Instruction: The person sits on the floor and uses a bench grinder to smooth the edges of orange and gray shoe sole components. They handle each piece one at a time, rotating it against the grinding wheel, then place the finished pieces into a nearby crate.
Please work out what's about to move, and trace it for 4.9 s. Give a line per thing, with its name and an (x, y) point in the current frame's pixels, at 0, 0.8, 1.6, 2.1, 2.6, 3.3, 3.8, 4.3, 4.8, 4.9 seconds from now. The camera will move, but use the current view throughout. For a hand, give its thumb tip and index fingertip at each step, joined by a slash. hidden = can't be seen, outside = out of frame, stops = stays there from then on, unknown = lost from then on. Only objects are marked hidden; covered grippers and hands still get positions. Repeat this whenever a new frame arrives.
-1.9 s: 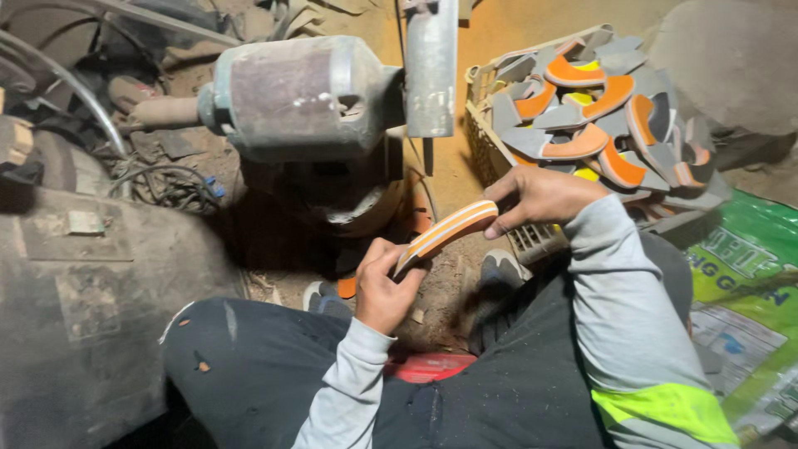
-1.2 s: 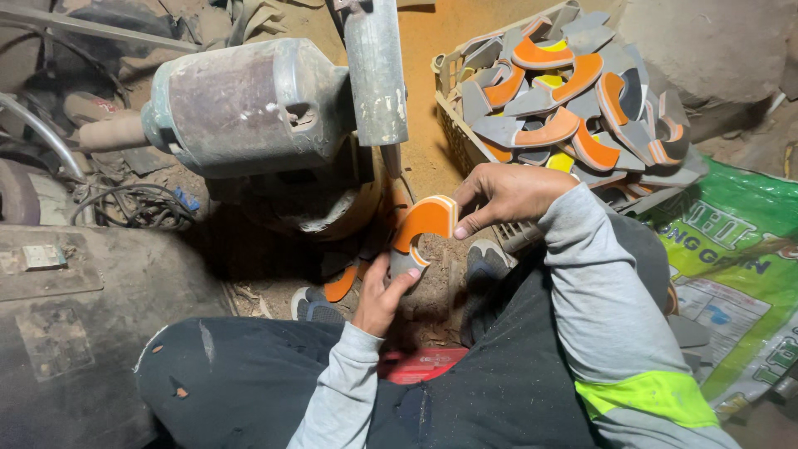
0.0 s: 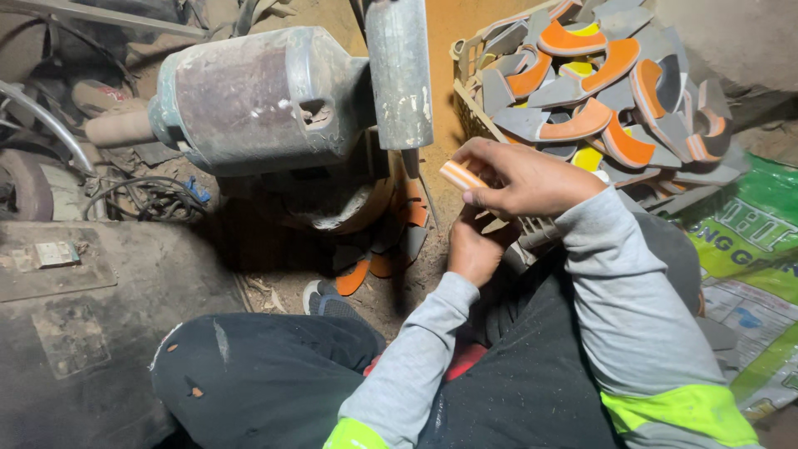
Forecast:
curved orange and gray sole piece: (474, 190) (455, 169) (461, 186) (448, 179) (448, 174) (466, 197) (486, 214) (441, 187) (434, 172) (434, 172)
left hand: (516, 223)/(499, 200) (521, 202)/(511, 184) (477, 211)/(487, 200) (445, 199)/(464, 181) (436, 185)/(461, 176) (500, 234)/(501, 209) (493, 250)/(468, 240) (434, 218)/(418, 204) (429, 203)/(419, 192) (430, 202)/(418, 194)
right hand: (467, 197)/(460, 167) (444, 183)/(441, 144) (439, 154)/(437, 137) (446, 139)/(449, 125) (431, 130)/(443, 121) (462, 179)/(446, 143) (494, 191)/(473, 168) (451, 175)/(456, 126) (447, 153)/(461, 101) (447, 153)/(460, 101)

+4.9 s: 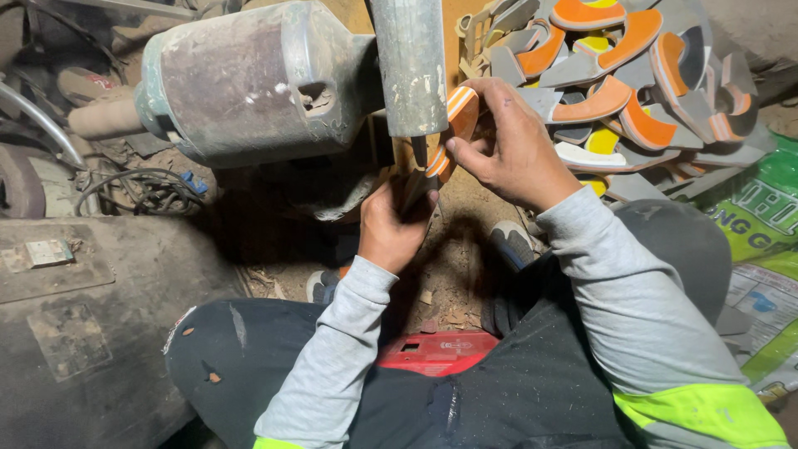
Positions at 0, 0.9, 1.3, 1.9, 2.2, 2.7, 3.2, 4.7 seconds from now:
curved orange and gray sole piece: (439, 162) (435, 163) (432, 168) (422, 180) (418, 184) (416, 187) (437, 171) (414, 187)
left hand: (434, 194)/(422, 185) (431, 194)/(419, 187) (418, 200)/(414, 188) (390, 207)/(392, 208) (391, 210)/(392, 206) (390, 217)/(387, 212) (423, 213)/(416, 191) (388, 215)/(389, 208)
right hand: (453, 143)/(468, 87) (449, 140)/(464, 84) (444, 147)/(463, 94) (435, 159)/(458, 114) (432, 167)/(454, 124) (429, 176)/(450, 137) (452, 159)/(466, 107) (431, 173)/(450, 134)

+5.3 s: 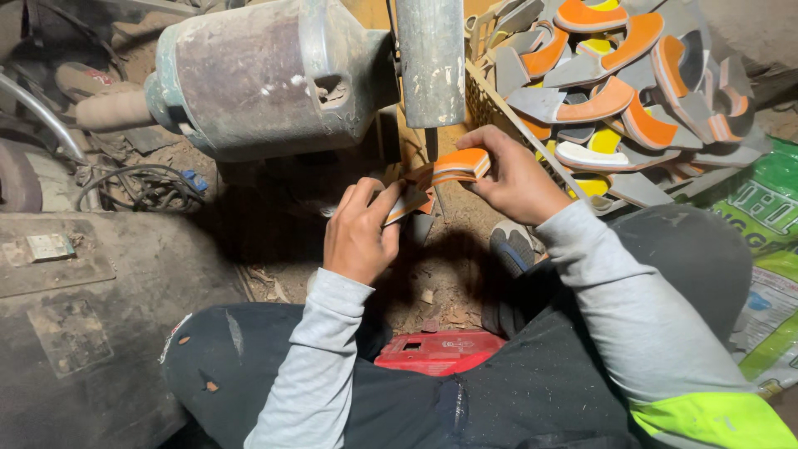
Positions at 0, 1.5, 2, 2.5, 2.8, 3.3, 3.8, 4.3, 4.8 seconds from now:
curved orange and gray sole piece: (430, 176) (422, 186) (431, 176) (415, 193) (422, 205) (444, 174) (443, 170) (433, 176) (417, 196)
left hand: (389, 218)/(396, 186) (390, 197)/(391, 192) (399, 191)/(401, 180) (377, 197)/(384, 189) (383, 216)/(382, 204) (406, 189)/(413, 170) (407, 183)/(417, 169) (393, 184)/(403, 172) (373, 196)/(382, 190)
right hand: (469, 182)/(464, 147) (450, 157)/(458, 139) (468, 150)/(472, 134) (450, 169)/(454, 157) (460, 194)/(466, 174) (465, 117)/(467, 129) (464, 108)/(471, 122) (457, 121)/(464, 133) (446, 169)/(454, 170)

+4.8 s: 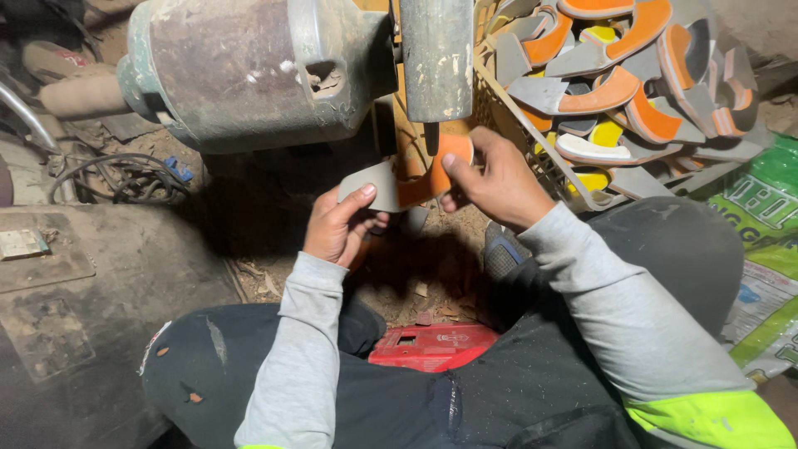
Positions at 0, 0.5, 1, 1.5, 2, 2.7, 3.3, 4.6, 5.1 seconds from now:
curved orange and gray sole piece: (413, 190) (438, 176) (437, 163) (416, 183) (406, 192) (444, 164) (437, 165) (443, 170) (420, 179)
left hand: (367, 189)/(376, 183) (395, 188)/(401, 172) (392, 179)/(401, 166) (374, 188)/(385, 182) (378, 204)/(381, 185) (404, 178)/(415, 163) (393, 180)/(404, 165) (401, 186)/(415, 172) (378, 180)/(388, 171)
right hand: (443, 162)/(451, 163) (470, 128)/(476, 140) (469, 101)/(477, 115) (453, 139)/(460, 148) (457, 192)/(456, 182) (473, 99)/(487, 106) (469, 106)/(477, 112) (474, 108)/(482, 119) (455, 134)/(466, 140)

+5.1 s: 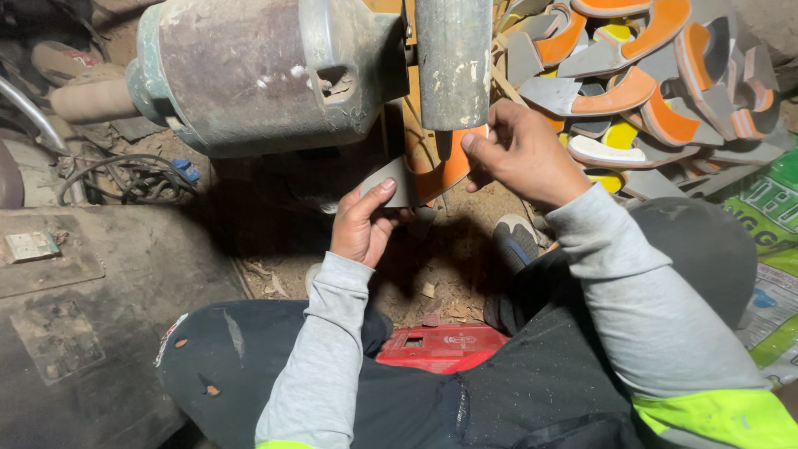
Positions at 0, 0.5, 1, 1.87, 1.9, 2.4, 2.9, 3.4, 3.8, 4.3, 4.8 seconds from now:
curved orange and gray sole piece: (429, 182) (424, 209) (444, 172) (452, 166) (452, 166) (445, 169) (432, 181) (442, 176) (453, 164) (447, 162) (428, 179)
left hand: (386, 183)/(396, 173) (383, 203)/(393, 188) (409, 194)/(409, 169) (415, 178)/(435, 170) (416, 179)/(437, 170) (404, 182)/(420, 170) (393, 189)/(405, 176) (396, 185)/(403, 170) (412, 179)/(430, 167) (402, 178)/(416, 167) (388, 185)/(401, 175)
right hand: (466, 137)/(476, 142) (466, 177)/(485, 179) (494, 149)/(490, 137) (493, 99)/(500, 107) (493, 98)/(501, 105) (486, 106)/(492, 110) (464, 131)/(472, 133) (487, 138)/(496, 139) (490, 101)/(502, 103) (482, 112)/(495, 110) (467, 139)/(474, 126)

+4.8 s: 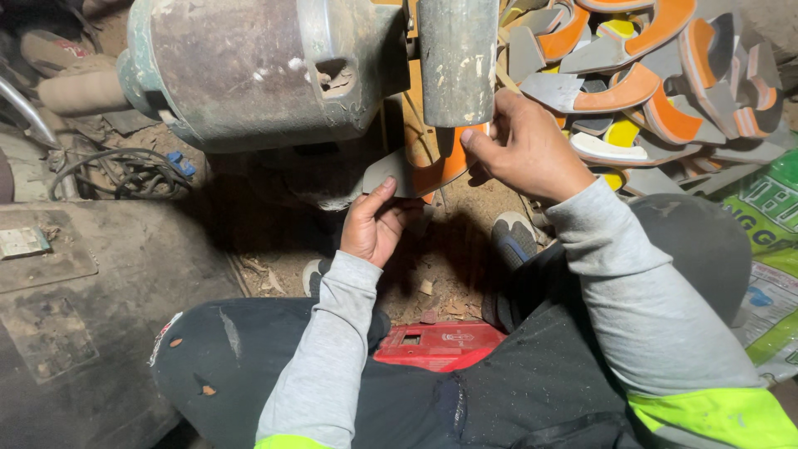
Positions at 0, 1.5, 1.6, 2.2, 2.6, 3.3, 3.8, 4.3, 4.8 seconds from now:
curved orange and gray sole piece: (428, 176) (422, 182) (420, 185) (426, 186) (418, 193) (452, 162) (455, 157) (449, 163) (431, 176)
left hand: (386, 182)/(400, 172) (375, 182)/(389, 188) (375, 184)/(389, 191) (381, 180)/(389, 180) (374, 185)/(388, 186) (416, 178)/(427, 162) (424, 175)/(444, 168) (408, 181)/(430, 174) (396, 185)/(412, 182)
right hand: (468, 136)/(474, 123) (464, 154)/(477, 152) (464, 159)/(479, 156) (471, 158)/(483, 157) (461, 170)/(476, 167) (497, 101)/(506, 99) (491, 82)/(507, 89) (475, 107)/(487, 102) (468, 127)/(478, 117)

